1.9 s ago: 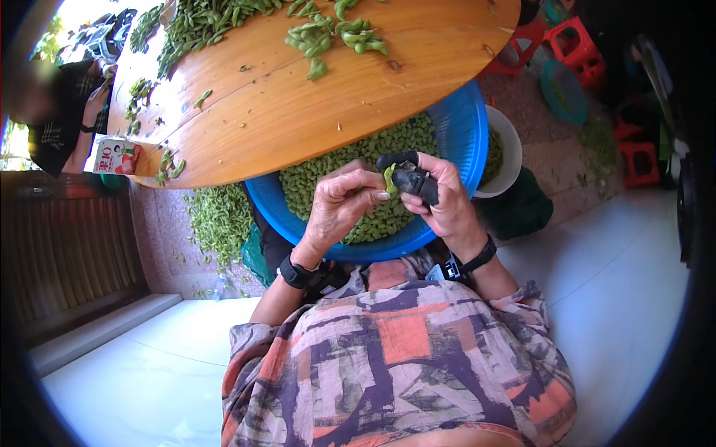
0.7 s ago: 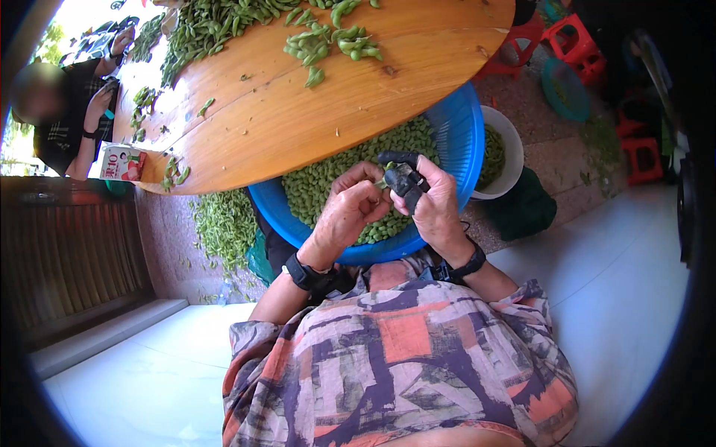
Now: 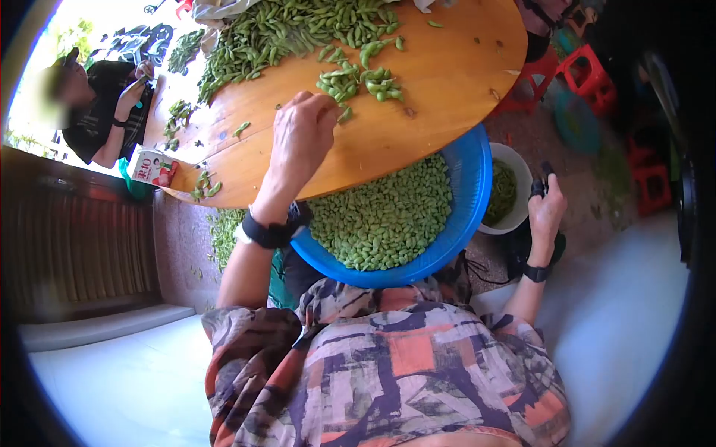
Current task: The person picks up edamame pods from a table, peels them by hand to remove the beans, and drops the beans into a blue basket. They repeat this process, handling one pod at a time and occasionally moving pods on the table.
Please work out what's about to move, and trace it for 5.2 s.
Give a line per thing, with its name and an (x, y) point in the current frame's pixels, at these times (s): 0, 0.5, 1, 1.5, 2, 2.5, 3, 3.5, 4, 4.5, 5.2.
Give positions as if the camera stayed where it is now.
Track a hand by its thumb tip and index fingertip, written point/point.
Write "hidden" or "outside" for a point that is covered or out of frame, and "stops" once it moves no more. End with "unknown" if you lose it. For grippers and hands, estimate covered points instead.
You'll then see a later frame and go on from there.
short green edamame pod: (345, 114) (315, 113) (411, 204) (414, 214) (399, 206) (384, 198) (389, 199) (408, 211) (404, 202) (407, 204) hidden
left hand: (335, 111)/(334, 106) (311, 118)/(310, 113) (407, 208)/(408, 210) (408, 213)/(410, 215) (382, 217)/(376, 215) (378, 194)/(383, 207) (391, 210)/(389, 199) (405, 221)/(408, 224) (405, 210)/(405, 212) (412, 212)/(411, 216) (346, 100)/(340, 94)
right hand: (541, 187)/(544, 168) (516, 188)/(514, 159) (427, 219)/(420, 204) (431, 228)/(420, 223) (444, 215)/(428, 185) (417, 230)/(408, 200) (413, 217)/(416, 186) (419, 216)/(416, 187) (426, 220)/(415, 225) (430, 222)/(418, 204) (529, 194)/(528, 172)

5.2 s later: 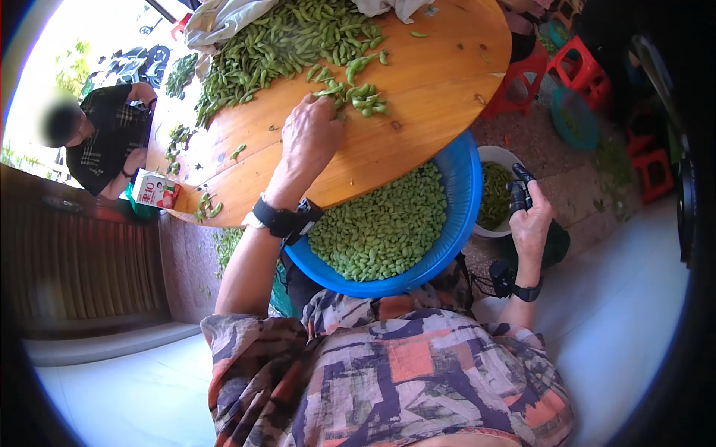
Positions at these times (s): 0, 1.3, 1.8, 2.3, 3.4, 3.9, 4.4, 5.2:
small green edamame pod: hidden (378, 193) (397, 213) (402, 227) hidden (469, 188) hidden hidden
left hand: (334, 118)/(328, 113) (366, 202)/(368, 197) (388, 220)/(385, 221) (400, 233)/(401, 234) (387, 235)/(390, 236) (382, 241)/(392, 230) (349, 192)/(317, 146) (252, 147)/(230, 138)
right hand: (521, 195)/(519, 174) (419, 212)/(406, 198) (416, 228)/(408, 228) (420, 240)/(414, 232) (413, 236)/(407, 228) (487, 206)/(479, 205) (540, 212)/(537, 178) (524, 211)/(519, 186)

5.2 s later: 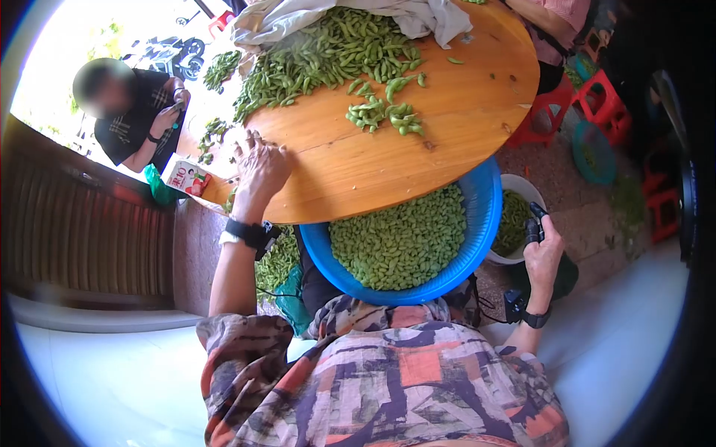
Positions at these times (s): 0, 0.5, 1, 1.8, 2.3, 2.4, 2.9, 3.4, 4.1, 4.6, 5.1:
small bunch of edamame pods: (384, 115) (384, 115) (384, 115) (389, 124) (357, 150) stops
handful of edamame pods: hidden hidden hidden hidden (403, 68) (414, 58) (385, 84) (367, 114) stops
left hand: (288, 149)/(268, 138) (321, 140)/(298, 126) (365, 203)/(348, 163) (417, 111)/(404, 82) (385, 98)/(386, 75) (410, 81)/(411, 60) (423, 91)/(424, 70) (439, 58)/(451, 50) (449, 66)/(460, 62) (380, 84)/(388, 80) (395, 149)/(396, 139)
right hand: (538, 237)/(535, 212) (537, 232)/(538, 213) (538, 237)/(537, 218) (542, 243)/(542, 221) (532, 245)/(529, 220) (533, 239)/(531, 216) (531, 230)/(531, 215) (537, 241)/(536, 220) (538, 237)/(537, 218) (532, 232)/(532, 218) (495, 217)/(491, 199)

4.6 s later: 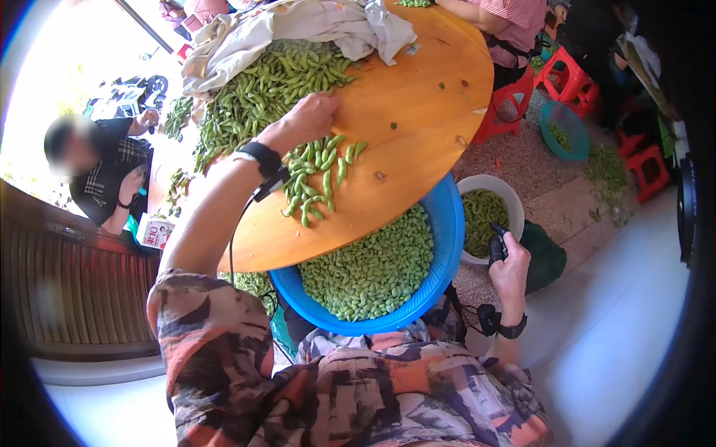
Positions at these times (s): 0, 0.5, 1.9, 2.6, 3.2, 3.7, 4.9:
slender green edamame pod: hidden hidden (370, 272) (479, 214) hidden hidden hidden
long green edamame pod: hidden hidden (303, 214) (336, 239) (369, 262) (373, 282) hidden
left hand: (325, 117)/(332, 112) (332, 201)/(332, 189) (363, 275)/(360, 286) (303, 225)/(298, 217) (359, 271)/(363, 266) (369, 281)/(370, 281) (369, 278)/(379, 274)
right hand: (499, 243)/(497, 228) (451, 243)/(445, 224) (397, 280)/(380, 267) (488, 213)/(488, 202) (385, 273)/(378, 256) (391, 284)/(381, 287) (386, 283)/(380, 272)

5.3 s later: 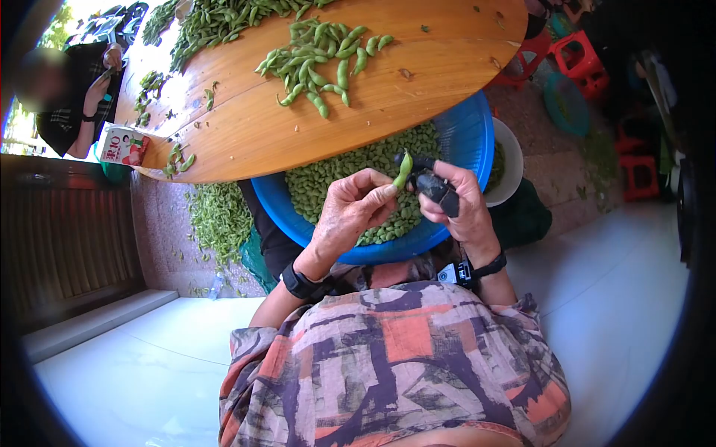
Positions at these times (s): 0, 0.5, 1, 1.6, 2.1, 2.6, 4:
long green edamame pod: (403, 171) (401, 188) (390, 181) hidden hidden hidden hidden
green edamame pod: (319, 105) (319, 105) (319, 105) (319, 105) (364, 137) (405, 168) (392, 193)
left hand: (391, 187)/(395, 194) (386, 190)/(394, 196) (393, 196)/(380, 201) (337, 147)/(346, 136) (321, 94)/(333, 76) (395, 182)/(390, 177) (387, 191)/(391, 184)
right hand: (433, 179)/(412, 184) (420, 191)/(401, 194) (409, 206)/(400, 197) (521, 178)/(521, 153) (499, 163)/(497, 149) (427, 181)/(418, 192) (420, 205)/(416, 201)

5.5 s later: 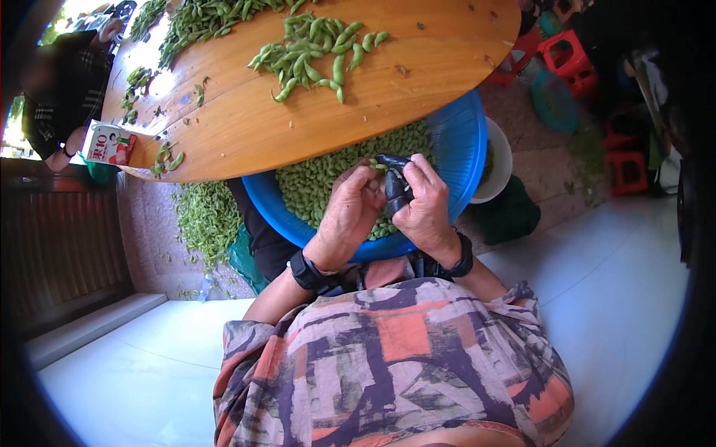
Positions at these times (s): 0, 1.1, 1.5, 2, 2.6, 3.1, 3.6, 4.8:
plump green edamame pod: (333, 87) (388, 146) (406, 167) (402, 181) (405, 181) (405, 189) (401, 174) (390, 181)
left hand: (367, 170)/(372, 168) (330, 85)/(342, 70) (403, 179)/(408, 168) (397, 186)/(399, 185) (399, 187)/(401, 185) (401, 186)/(406, 190) (394, 182)/(394, 177) (389, 189)/(390, 179)
right hand: (399, 186)/(393, 167) (510, 158)/(508, 136) (427, 181)/(410, 172) (433, 178)/(411, 179) (435, 186)/(424, 198) (437, 178)/(415, 179) (432, 183)/(414, 192) (412, 198)/(402, 198)

